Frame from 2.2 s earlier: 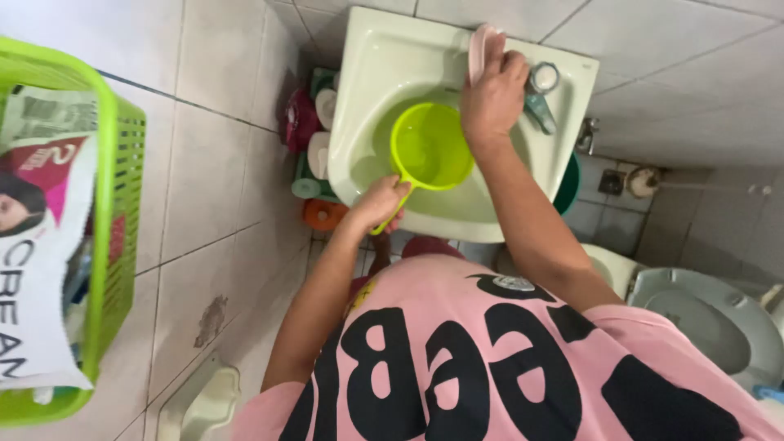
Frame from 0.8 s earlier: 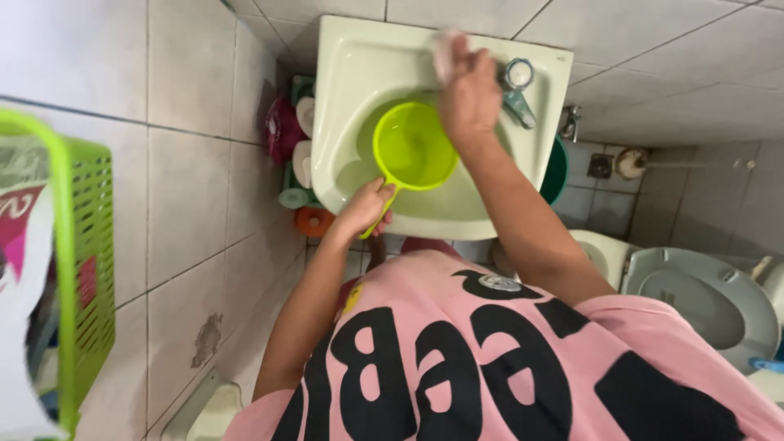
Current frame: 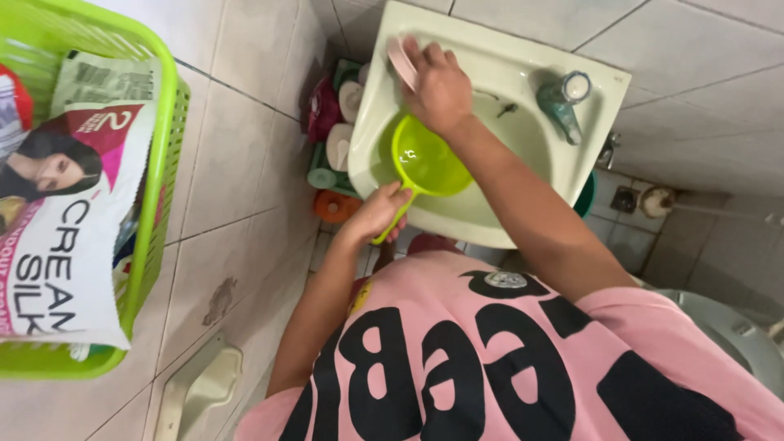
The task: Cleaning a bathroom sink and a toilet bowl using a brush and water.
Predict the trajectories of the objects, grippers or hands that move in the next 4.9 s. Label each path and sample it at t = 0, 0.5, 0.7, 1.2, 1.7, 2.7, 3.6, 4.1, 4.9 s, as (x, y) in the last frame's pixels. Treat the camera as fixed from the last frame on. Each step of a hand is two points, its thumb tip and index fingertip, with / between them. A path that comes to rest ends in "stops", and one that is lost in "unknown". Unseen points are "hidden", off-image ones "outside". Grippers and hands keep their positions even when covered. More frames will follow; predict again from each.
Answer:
lime green water dipper: (432, 156) (433, 152) (432, 151) (440, 158) (442, 168) (451, 180) (455, 171) (430, 159) (416, 131)
pink scrub brush: (403, 62) (424, 65) (452, 69) (417, 84) (378, 83) (365, 137) (377, 85) (458, 69) (452, 153)
left hand: (408, 190)/(411, 193) (410, 191)/(410, 192) (410, 193)/(410, 194) (418, 200)/(418, 206) (423, 206)/(421, 212) (438, 216)/(435, 223) (439, 219)/(445, 220) (417, 214)/(426, 217) (428, 202)/(408, 193)
right hand: (409, 91)/(407, 39) (443, 80)/(426, 48) (472, 88)/(453, 53) (423, 101)/(411, 75) (383, 98)/(374, 72) (379, 128)/(351, 127) (383, 88)/(376, 77) (484, 75)/(459, 51) (444, 153)/(447, 143)

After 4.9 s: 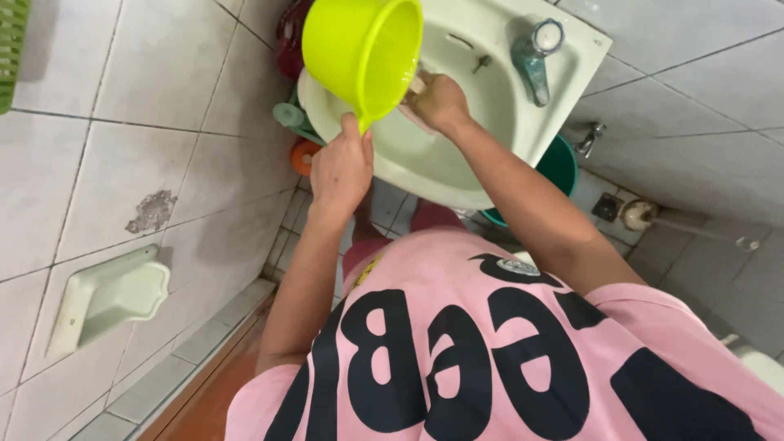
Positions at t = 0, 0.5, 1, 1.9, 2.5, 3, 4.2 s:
lime green water dipper: (364, 51) (307, 83) (289, 97) (259, 90) (227, 124) (241, 146) (270, 137)
pink scrub brush: (415, 100) (438, 112) (433, 74) (415, 173) (305, 104) (319, 130) (353, 181)
left hand: (370, 135)/(350, 122) (320, 150)/(330, 150) (298, 166)/(308, 166) (262, 157)/(277, 159) (240, 190)/(255, 188) (250, 206)/(264, 204) (268, 206)/(276, 206)
right hand: (406, 98)/(413, 90) (434, 120)/(452, 89) (428, 94)/(452, 68) (419, 191)/(412, 150) (315, 129)/(304, 84) (330, 149)/(315, 109) (373, 193)/(360, 160)

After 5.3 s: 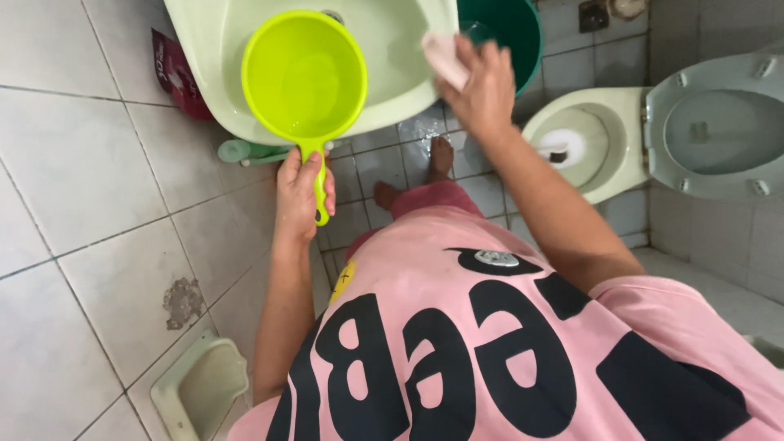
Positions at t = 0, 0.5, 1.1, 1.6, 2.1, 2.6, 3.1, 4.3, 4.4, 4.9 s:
lime green water dipper: (304, 77) (262, 66) (275, 66) (305, 42) outside outside outside (368, 0) outside (546, 37)
pink scrub brush: (446, 60) (446, 38) (446, 13) outside (375, 0) (365, 28) (356, 53) (327, 31) stops
left hand: (315, 151)/(325, 155) (287, 138)/(296, 141) (310, 139)/(316, 139) (343, 124)/(346, 122) (353, 6)/outside outside (330, 105)/(308, 100) (387, 91)/(389, 78) (431, 92)/(429, 75) (518, 110)/(509, 78)
right hand: (442, 85)/(456, 38) (450, 64)/(458, 11) (450, 46)/outside outside outside unknown

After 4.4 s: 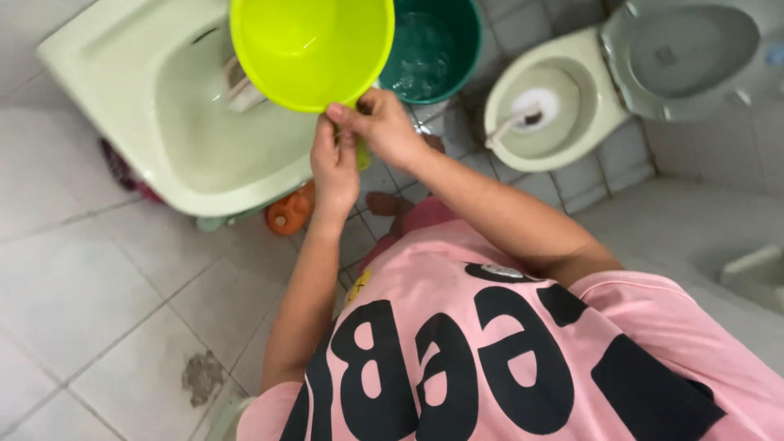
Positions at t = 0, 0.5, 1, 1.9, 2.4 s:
lime green water dipper: (312, 40) (462, 23) (463, 68) (431, 71) (406, 78)
left hand: (349, 127)/(343, 110) (452, 105)/(435, 76) (448, 108)/(430, 96) (417, 83)/(401, 76) (409, 78)/(394, 73)
right hand: (333, 108)/(334, 115) (464, 71)/(460, 79) (470, 106)/(469, 107) (441, 78)/(442, 79) (421, 89)/(428, 84)

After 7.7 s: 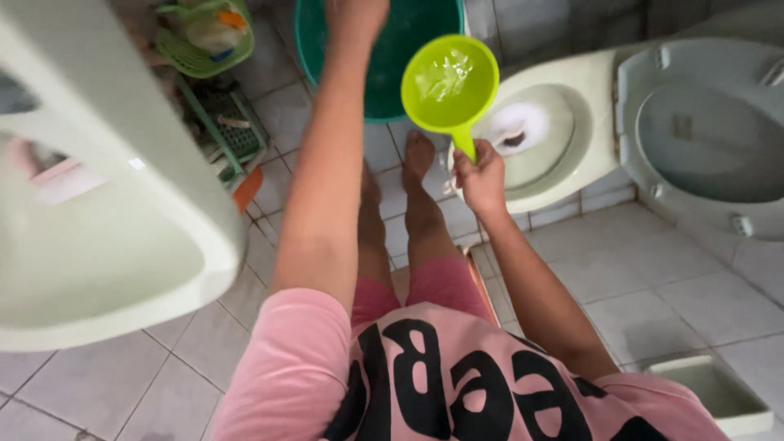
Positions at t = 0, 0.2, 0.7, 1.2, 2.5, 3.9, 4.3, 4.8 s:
lime green water dipper: (450, 85) (451, 94) (408, 171) (155, 298) outside (13, 379) outside outside
left hand: outside (393, 57)/(364, 31) (358, 131)/(333, 100) (175, 144)/(169, 99) outside (25, 309)/outside outside outside
right hand: (457, 149)/(459, 151) (460, 160)/(462, 164) (455, 250)/(459, 249) (297, 373)/(317, 347) (150, 379)/(176, 354) (134, 432)/(138, 402) outside outside

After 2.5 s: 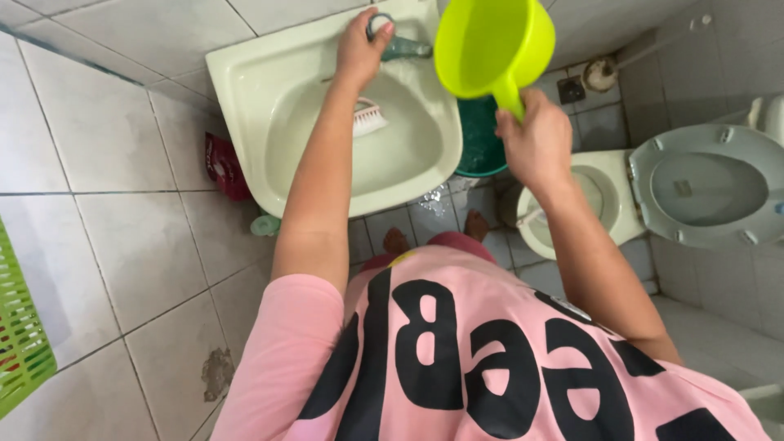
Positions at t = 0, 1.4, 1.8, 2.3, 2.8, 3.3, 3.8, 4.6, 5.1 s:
lime green water dipper: (492, 43) (377, 150) (302, 94) (338, 82) (338, 10) (549, 69) (549, 99) (421, 86) (380, 79)
pink scrub brush: (366, 116) (366, 116) (366, 116) (366, 116) (366, 116) (364, 108) (394, 134) (344, 119) (335, 114)
left hand: (392, 28)/(375, 8) (292, 186)/(277, 168) (275, 151)/(251, 118) (276, 88)/(245, 50) (311, 72)/(283, 34) (344, 112)/(349, 93) (396, 143)/(384, 125) (351, 135)/(333, 114) (338, 132)/(327, 111)
right hand: (503, 113)/(514, 106) (423, 205)/(431, 184) (353, 166)/(365, 150) (379, 158)/(380, 134) (389, 119)/(380, 94) (529, 150)/(541, 141) (540, 175)/(546, 167) (452, 171)/(462, 158) (422, 151)/(427, 144)

